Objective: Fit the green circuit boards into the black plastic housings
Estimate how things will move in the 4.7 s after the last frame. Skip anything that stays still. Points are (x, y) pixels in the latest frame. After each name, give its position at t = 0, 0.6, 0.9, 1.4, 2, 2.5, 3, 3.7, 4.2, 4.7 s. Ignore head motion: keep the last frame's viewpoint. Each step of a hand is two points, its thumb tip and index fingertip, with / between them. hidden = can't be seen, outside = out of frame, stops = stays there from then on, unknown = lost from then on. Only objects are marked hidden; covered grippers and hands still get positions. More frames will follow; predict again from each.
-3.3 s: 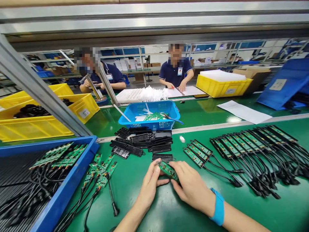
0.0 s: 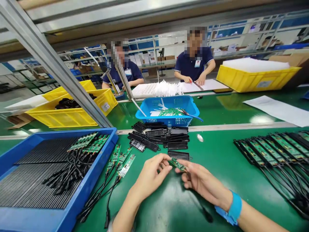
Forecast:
green circuit board with black cable: (178, 165) (184, 157) (179, 162) (195, 142) (179, 160) (174, 167) (176, 167) (174, 164) (176, 165) (178, 169)
black plastic housing: (179, 155) (165, 160) (175, 171) (147, 154) (175, 167) (176, 169) (176, 170) (172, 166) (175, 167) (177, 171)
left hand: (171, 169)/(173, 163) (169, 160)/(162, 154) (169, 159)/(176, 162) (138, 150)/(144, 149) (172, 165)/(167, 158) (176, 166)/(166, 151) (179, 166)/(163, 152) (172, 162)/(165, 156) (175, 165)/(168, 157) (178, 168)/(173, 158)
right hand: (188, 165)/(178, 162) (190, 169)/(185, 156) (188, 173)/(185, 163) (205, 153)/(204, 146) (195, 174)/(193, 163) (190, 175)/(186, 167) (186, 176)/(181, 163) (184, 179)/(191, 186) (184, 180)/(191, 184) (184, 191)/(194, 196)

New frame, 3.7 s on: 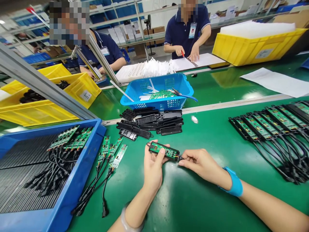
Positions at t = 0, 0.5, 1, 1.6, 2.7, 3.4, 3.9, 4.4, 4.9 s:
green circuit board with black cable: (164, 151) (167, 153) (169, 157) (180, 177) (177, 181) (175, 172) (183, 184) (206, 139) (209, 138)
black plastic housing: (164, 152) (167, 153) (169, 158) (180, 178) (177, 182) (175, 173) (184, 184) (206, 140) (209, 139)
green circuit board with black cable: (119, 157) (119, 157) (119, 157) (119, 157) (119, 157) (119, 157) (119, 157) (143, 152) (165, 147)
left hand: (164, 148)/(156, 142) (168, 151)/(160, 143) (170, 154)/(166, 143) (184, 173)/(184, 154) (181, 177)/(186, 167) (179, 166)/(177, 148) (183, 175)/(182, 161) (126, 152)/(123, 144) (157, 146)/(153, 138)
right hand: (178, 163)/(185, 168) (178, 164)/(185, 166) (178, 175)/(188, 178) (183, 165)/(181, 168) (180, 165)/(180, 169) (197, 116)/(196, 120) (177, 187)/(173, 153) (201, 144)/(196, 130) (175, 167)/(165, 158)

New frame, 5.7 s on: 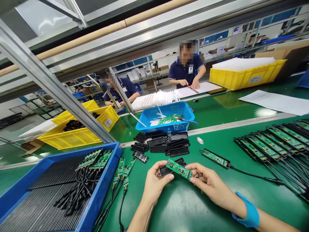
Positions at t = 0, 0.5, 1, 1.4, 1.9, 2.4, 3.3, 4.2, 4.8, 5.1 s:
green circuit board with black cable: (179, 170) (177, 172) (177, 174) (180, 179) (173, 173) (175, 175) (176, 176) (186, 202) (181, 188) (183, 183)
black plastic housing: (172, 168) (176, 173) (177, 175) (180, 180) (173, 173) (175, 175) (176, 177) (187, 203) (182, 189) (184, 184)
left hand: (173, 174)/(168, 163) (174, 172)/(168, 159) (179, 172)/(166, 157) (183, 175)/(169, 159) (174, 170)/(161, 157) (176, 171)/(163, 157) (178, 174)/(164, 159) (187, 199)/(191, 175) (184, 181)/(180, 167) (184, 178)/(177, 166)
right hand: (190, 178)/(185, 170) (189, 181)/(183, 173) (188, 183)/(183, 169) (184, 183)/(176, 176) (186, 184)/(195, 189) (186, 186)/(191, 194) (187, 180)/(193, 187) (189, 189)/(186, 191) (195, 158)/(195, 163) (198, 140)/(199, 144)

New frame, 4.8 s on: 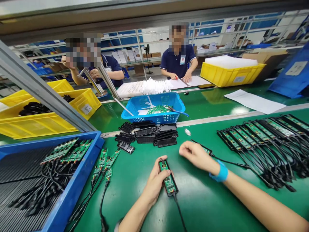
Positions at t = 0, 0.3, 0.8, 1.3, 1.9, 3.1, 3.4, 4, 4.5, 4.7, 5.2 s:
green circuit board with black cable: (168, 177) (169, 173) (172, 170) (193, 152) (198, 152) stops
black plastic housing: (168, 178) (169, 174) (172, 171) (193, 152) (198, 153) stops
green circuit board with black cable: (113, 158) (113, 158) (113, 158) (113, 158) (153, 151) (168, 161) (168, 162) (166, 165) (164, 164) stops
black plastic housing: (167, 142) (167, 142) (167, 142) (167, 142) (167, 142) (167, 163) (168, 163) (166, 165) (164, 165) stops
left hand: (171, 170)/(168, 157) (172, 167)/(164, 156) (167, 160)/(166, 162) (138, 159)/(142, 154) (147, 157)/(144, 150) (161, 161)/(156, 150) (162, 161)/(158, 150) (169, 163)/(159, 151) (165, 161)/(156, 151) (163, 160)/(153, 150) (165, 162)/(155, 154)
right hand: (182, 149)/(182, 153) (186, 131)/(186, 135) (174, 178)/(167, 163) (199, 155)/(189, 151) (176, 175)/(164, 162) (179, 171)/(171, 160) (178, 171)/(170, 160) (174, 172)/(169, 161) (172, 176)/(169, 166) (173, 173)/(180, 176) (174, 170)/(181, 175)

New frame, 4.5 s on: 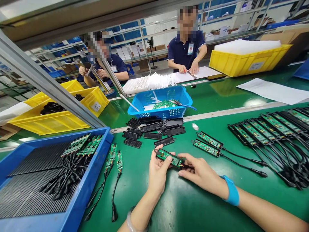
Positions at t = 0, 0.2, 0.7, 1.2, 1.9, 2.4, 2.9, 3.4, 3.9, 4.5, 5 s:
green circuit board with black cable: (170, 159) (169, 158) (170, 159) (168, 159) (170, 160) (182, 182) (183, 184) (175, 170) (175, 166) (204, 152) (205, 154)
black plastic housing: (170, 160) (169, 159) (170, 159) (168, 159) (170, 161) (183, 183) (183, 185) (176, 170) (176, 166) (204, 153) (205, 155)
green circuit board with black cable: (120, 161) (120, 161) (120, 161) (120, 161) (120, 161) (120, 161) (120, 161) (120, 161) (120, 161) (117, 157) (144, 154)
left hand: (171, 156)/(162, 146) (169, 155)/(159, 145) (171, 157)/(162, 149) (170, 157)/(160, 151) (171, 159)/(163, 151) (185, 180)/(185, 159) (186, 181)/(187, 161) (177, 162)/(172, 152) (170, 154)/(171, 157) (129, 154)/(124, 150) (139, 156)/(139, 147)
right hand: (179, 170)/(176, 161) (180, 168)/(188, 171) (181, 165)/(188, 170) (181, 163)/(188, 170) (182, 166)/(186, 173) (184, 169)/(179, 168) (185, 171)/(183, 174) (192, 124)/(193, 125) (176, 173)/(173, 161) (206, 153)/(199, 152) (179, 183)/(172, 175)

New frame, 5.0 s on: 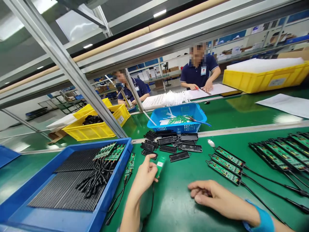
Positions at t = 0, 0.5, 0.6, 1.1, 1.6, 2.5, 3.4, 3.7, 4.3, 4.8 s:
green circuit board with black cable: (160, 166) (201, 165) (199, 167) (192, 166) (189, 171) (188, 176) (183, 170) (183, 170) (185, 173) (196, 201)
black plastic housing: (179, 157) (180, 166) (179, 165) (185, 176) (188, 173) (188, 177) (183, 171) (183, 171) (185, 174) (197, 202)
left hand: (157, 166)/(156, 157) (181, 171)/(177, 171) (181, 170)/(178, 168) (183, 165)/(187, 166) (189, 172)/(176, 156) (191, 173)/(175, 155) (184, 167)/(173, 156) (183, 167)/(172, 156) (186, 168)/(175, 155) (201, 196)/(202, 175)
right hand: (196, 198)/(188, 190) (199, 172)/(193, 164) (199, 177)/(192, 162) (200, 179)/(197, 166) (200, 181)/(193, 170) (194, 182)/(188, 175) (194, 184)/(202, 191) (195, 180)/(199, 189) (195, 180)/(202, 191) (198, 185)/(192, 184)

